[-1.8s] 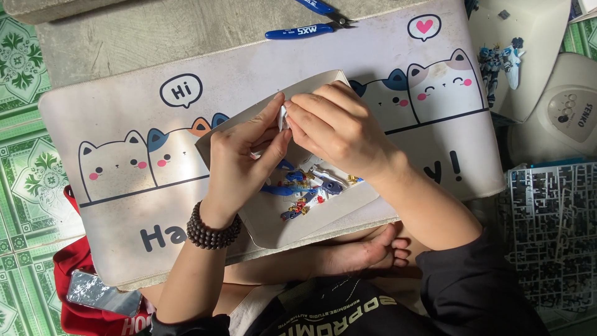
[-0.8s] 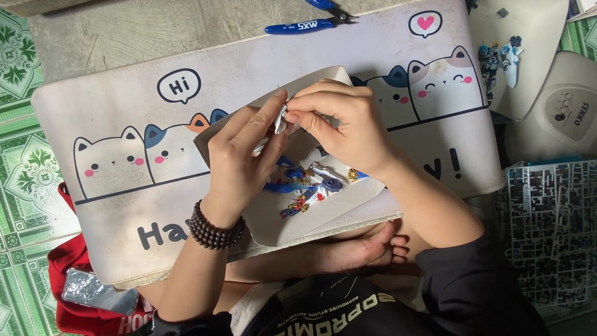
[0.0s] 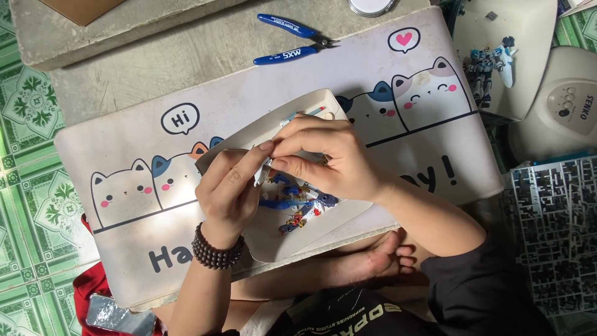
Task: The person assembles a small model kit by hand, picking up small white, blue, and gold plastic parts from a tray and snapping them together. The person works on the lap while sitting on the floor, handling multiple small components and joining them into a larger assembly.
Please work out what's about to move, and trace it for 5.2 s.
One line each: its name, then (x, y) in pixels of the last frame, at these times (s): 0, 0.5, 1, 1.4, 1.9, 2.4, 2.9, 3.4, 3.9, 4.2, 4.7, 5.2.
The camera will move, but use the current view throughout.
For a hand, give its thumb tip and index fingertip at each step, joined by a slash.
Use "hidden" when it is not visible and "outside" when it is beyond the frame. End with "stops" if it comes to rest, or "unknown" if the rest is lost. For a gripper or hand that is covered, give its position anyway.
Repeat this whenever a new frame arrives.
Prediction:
small white model assembly: (263, 171) (265, 167) (258, 165) (257, 166) (255, 157) (257, 156) (260, 152) (261, 158) (258, 162) (265, 166) stops
left hand: (264, 159)/(269, 146) (268, 163)/(272, 139) (266, 168)/(267, 140) (256, 173)/(268, 141) (255, 165)/(271, 133) (252, 160)/(266, 126) (252, 154)/(239, 157) (250, 160)/(249, 156) (253, 164)/(241, 155) (255, 169)/(253, 163) stops
right hand: (275, 161)/(271, 164) (276, 158)/(274, 162) (273, 157)/(271, 159) (270, 162)/(268, 160) (267, 166)/(260, 148) (267, 161)/(260, 152) (267, 156)/(260, 150) (269, 160)/(261, 155) (271, 165)/(264, 161) (274, 167)/(267, 163) stops

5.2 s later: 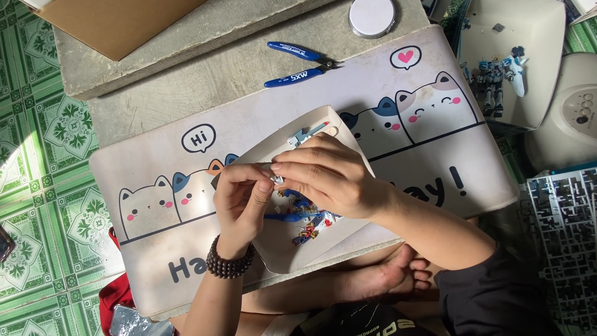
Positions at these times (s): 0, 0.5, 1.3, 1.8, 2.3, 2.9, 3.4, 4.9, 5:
small white model assembly: (277, 178) (276, 178) (257, 166) (264, 167) (266, 163) (273, 159) (278, 160) (271, 165) (271, 165)
tiny white plastic piece: hidden hidden (285, 155) (289, 165) (283, 169) hidden hidden hidden hidden
left hand: (263, 180)/(263, 176) (266, 180)/(263, 176) (255, 172)/(247, 152) (249, 157)/(261, 148) (259, 161)/(266, 153) (269, 164)/(272, 164) (269, 166)/(274, 167) (259, 166)/(267, 154) (265, 168)/(270, 155)
right hand: (283, 176)/(275, 171) (279, 178)/(273, 172) (298, 134)/(280, 149) (284, 144)/(280, 170) (285, 158)/(270, 175) (279, 168)/(276, 182) (284, 169)/(287, 185) (281, 171)/(280, 187) (281, 170)/(280, 184)

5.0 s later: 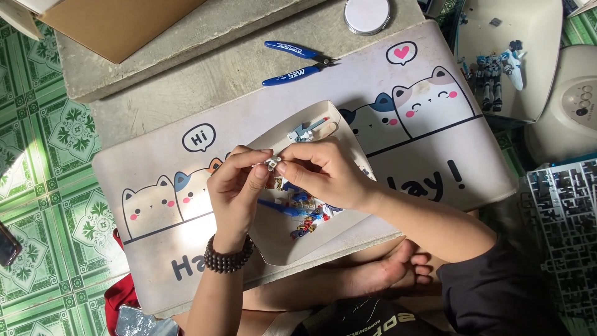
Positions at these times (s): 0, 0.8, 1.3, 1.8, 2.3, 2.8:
left hand: (266, 167)/(270, 154) (275, 173)/(264, 168) (270, 161)/(270, 159) (271, 162)/(267, 162) (250, 161)/(264, 156) (273, 171)/(264, 155)
right hand: (281, 168)/(280, 182) (283, 163)/(283, 177) (284, 165)/(276, 170) (282, 169)/(271, 166) (281, 163)/(285, 181) (283, 165)/(285, 183)

